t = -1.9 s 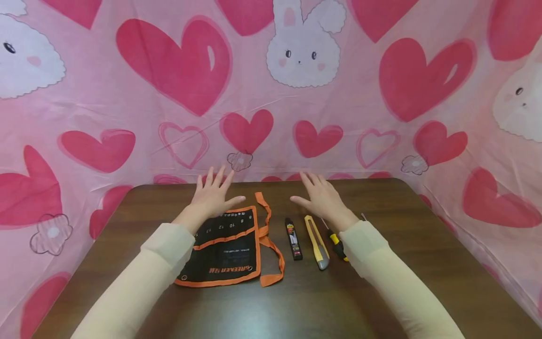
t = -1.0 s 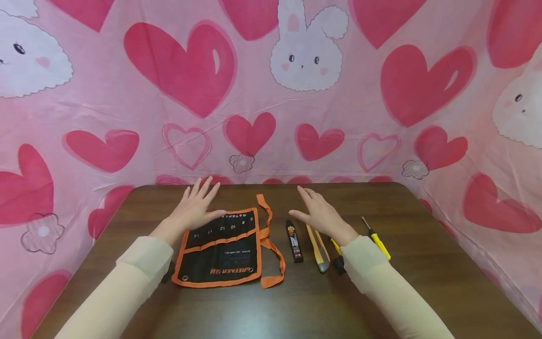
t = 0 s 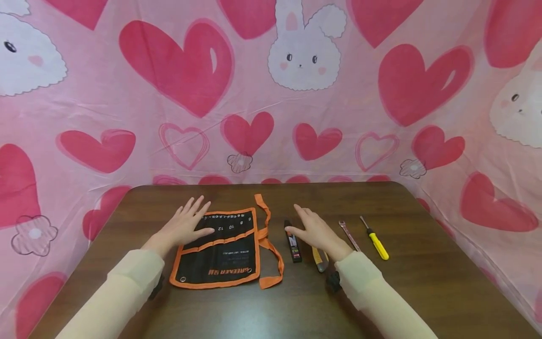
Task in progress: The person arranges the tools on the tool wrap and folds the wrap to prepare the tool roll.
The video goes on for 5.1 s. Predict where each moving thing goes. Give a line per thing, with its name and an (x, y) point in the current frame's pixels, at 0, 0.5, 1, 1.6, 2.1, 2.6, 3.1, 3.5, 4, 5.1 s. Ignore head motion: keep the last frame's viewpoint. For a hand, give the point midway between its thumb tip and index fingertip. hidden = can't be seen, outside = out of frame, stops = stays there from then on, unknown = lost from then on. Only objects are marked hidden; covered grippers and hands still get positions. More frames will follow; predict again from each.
right hand: (290, 218) (289, 226) (288, 234) (290, 240) stops

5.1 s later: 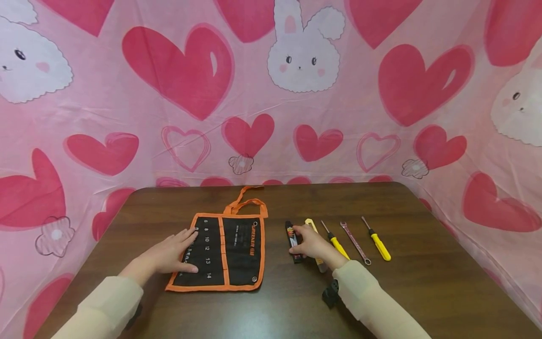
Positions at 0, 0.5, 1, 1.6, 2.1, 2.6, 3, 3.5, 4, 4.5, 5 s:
small black blade case: (293, 241) (293, 241) (293, 241) (290, 239) (287, 235) (277, 239) (271, 246) (266, 254) (260, 263) (254, 270) (248, 275)
right hand: (291, 241) (291, 241) (290, 242) (291, 245) (291, 245) (283, 248) (278, 255) (274, 261) (269, 268) (262, 274) (256, 278)

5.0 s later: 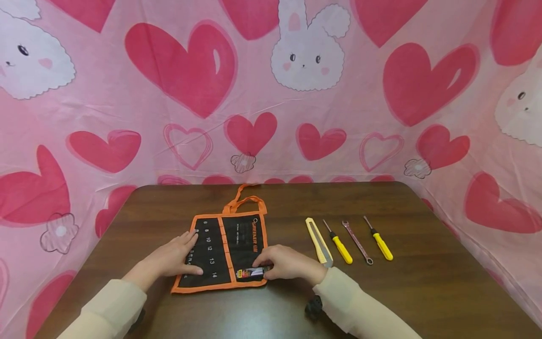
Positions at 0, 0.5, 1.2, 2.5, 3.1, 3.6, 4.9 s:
small black blade case: (250, 273) (245, 274) (239, 276) stops
right hand: (258, 277) (250, 278) (239, 280) (244, 278) (237, 279) (235, 278) (274, 229)

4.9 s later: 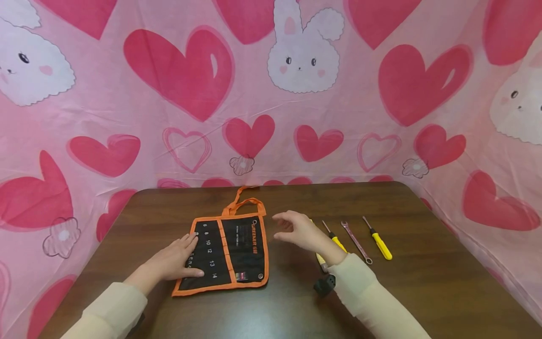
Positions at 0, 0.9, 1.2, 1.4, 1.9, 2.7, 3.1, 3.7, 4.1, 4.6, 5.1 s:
yellow utility knife: (321, 258) (321, 258) (321, 258) (321, 258) (319, 246) (317, 246) (314, 244) (305, 241) (293, 244) (278, 252) (268, 260)
right hand: (272, 230) (304, 223) (310, 227) (313, 231) (315, 240) (315, 248) (314, 248) (305, 241) (294, 245) (280, 252) (273, 260)

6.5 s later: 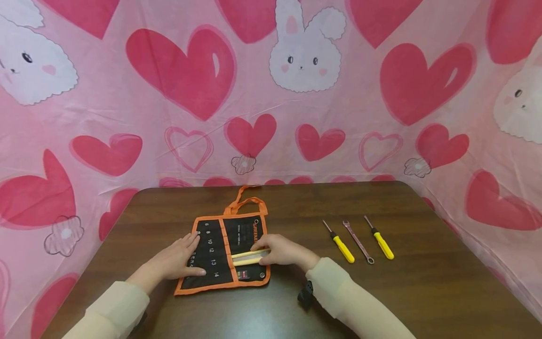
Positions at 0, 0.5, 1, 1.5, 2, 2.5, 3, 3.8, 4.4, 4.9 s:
yellow utility knife: (252, 257) (246, 257) stops
right hand: (253, 261) (245, 261) (262, 256) (265, 261) (256, 262) (252, 263) (254, 256) (285, 225) (317, 217) (333, 224)

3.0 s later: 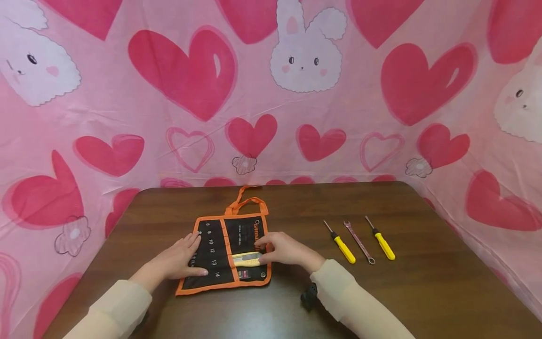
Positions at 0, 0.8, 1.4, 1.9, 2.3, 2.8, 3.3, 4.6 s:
yellow and black screwdriver: (340, 242) (340, 242) (340, 242) (340, 242) (340, 242) (339, 242) (339, 242) (334, 230)
right hand: (255, 256) (286, 225) (318, 218) (333, 224) (338, 231) (338, 240) (338, 244) (333, 230)

